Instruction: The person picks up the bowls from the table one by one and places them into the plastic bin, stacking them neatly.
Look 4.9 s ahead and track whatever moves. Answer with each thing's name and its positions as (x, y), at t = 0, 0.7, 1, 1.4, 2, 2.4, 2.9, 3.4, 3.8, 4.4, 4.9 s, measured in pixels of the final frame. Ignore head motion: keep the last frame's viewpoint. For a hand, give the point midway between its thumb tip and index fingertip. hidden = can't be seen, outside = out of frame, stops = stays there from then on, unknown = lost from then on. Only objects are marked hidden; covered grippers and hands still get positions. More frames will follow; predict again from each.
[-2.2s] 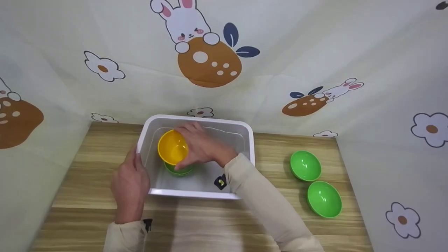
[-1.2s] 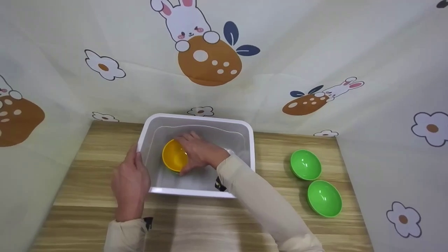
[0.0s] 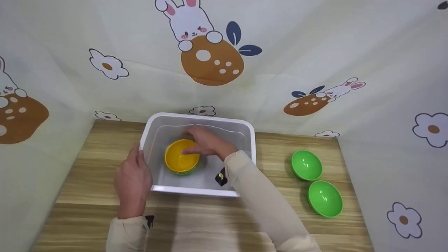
green bowl: (307, 165) (307, 165) (307, 165) (307, 165) (307, 165) (307, 165) (307, 165) (306, 165) (305, 164) (303, 161) (303, 153)
right hand: (179, 146) (194, 124) (212, 118) (241, 116) (276, 131) (292, 144) (300, 155) (299, 161) (299, 162) (298, 159) (298, 152)

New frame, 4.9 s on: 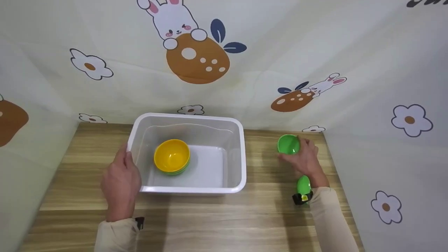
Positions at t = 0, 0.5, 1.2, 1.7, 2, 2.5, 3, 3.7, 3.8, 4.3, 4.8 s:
green bowl: (290, 148) (286, 138) (269, 124) (255, 122) (243, 120) (221, 118) (197, 125) (171, 143) (169, 144) (166, 148) (169, 152)
right hand: (286, 147) (281, 137) (263, 123) (249, 122) (237, 120) (216, 120) (192, 128) (166, 146) (164, 148) (161, 151) (164, 156)

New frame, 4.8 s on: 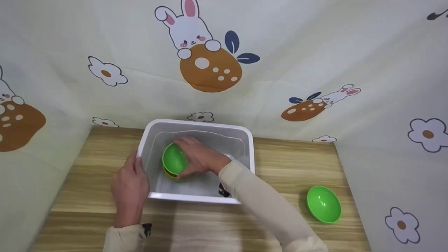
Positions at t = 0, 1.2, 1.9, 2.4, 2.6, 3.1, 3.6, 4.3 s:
right hand: (173, 162) (173, 160) (178, 133) (211, 126) (232, 127) (281, 133) (307, 152) (321, 181)

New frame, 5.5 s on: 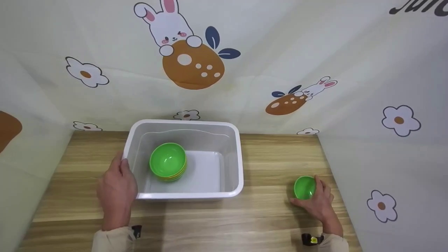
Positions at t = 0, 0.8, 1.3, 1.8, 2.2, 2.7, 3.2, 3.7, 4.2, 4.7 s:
green bowl: (307, 191) (307, 187) (300, 176) (294, 155) (275, 140) (247, 131) (223, 133) (209, 133) (192, 132) (175, 133)
right hand: (301, 190) (302, 187) (295, 174) (289, 154) (268, 140) (240, 133) (217, 135) (204, 136) (187, 135) (172, 136)

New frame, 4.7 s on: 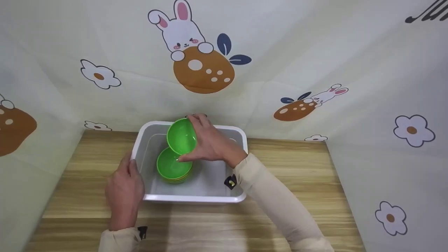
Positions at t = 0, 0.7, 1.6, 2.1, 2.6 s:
green bowl: (183, 137) (173, 151) (173, 160) stops
right hand: (180, 139) (170, 154) (170, 162) (170, 164) (168, 153)

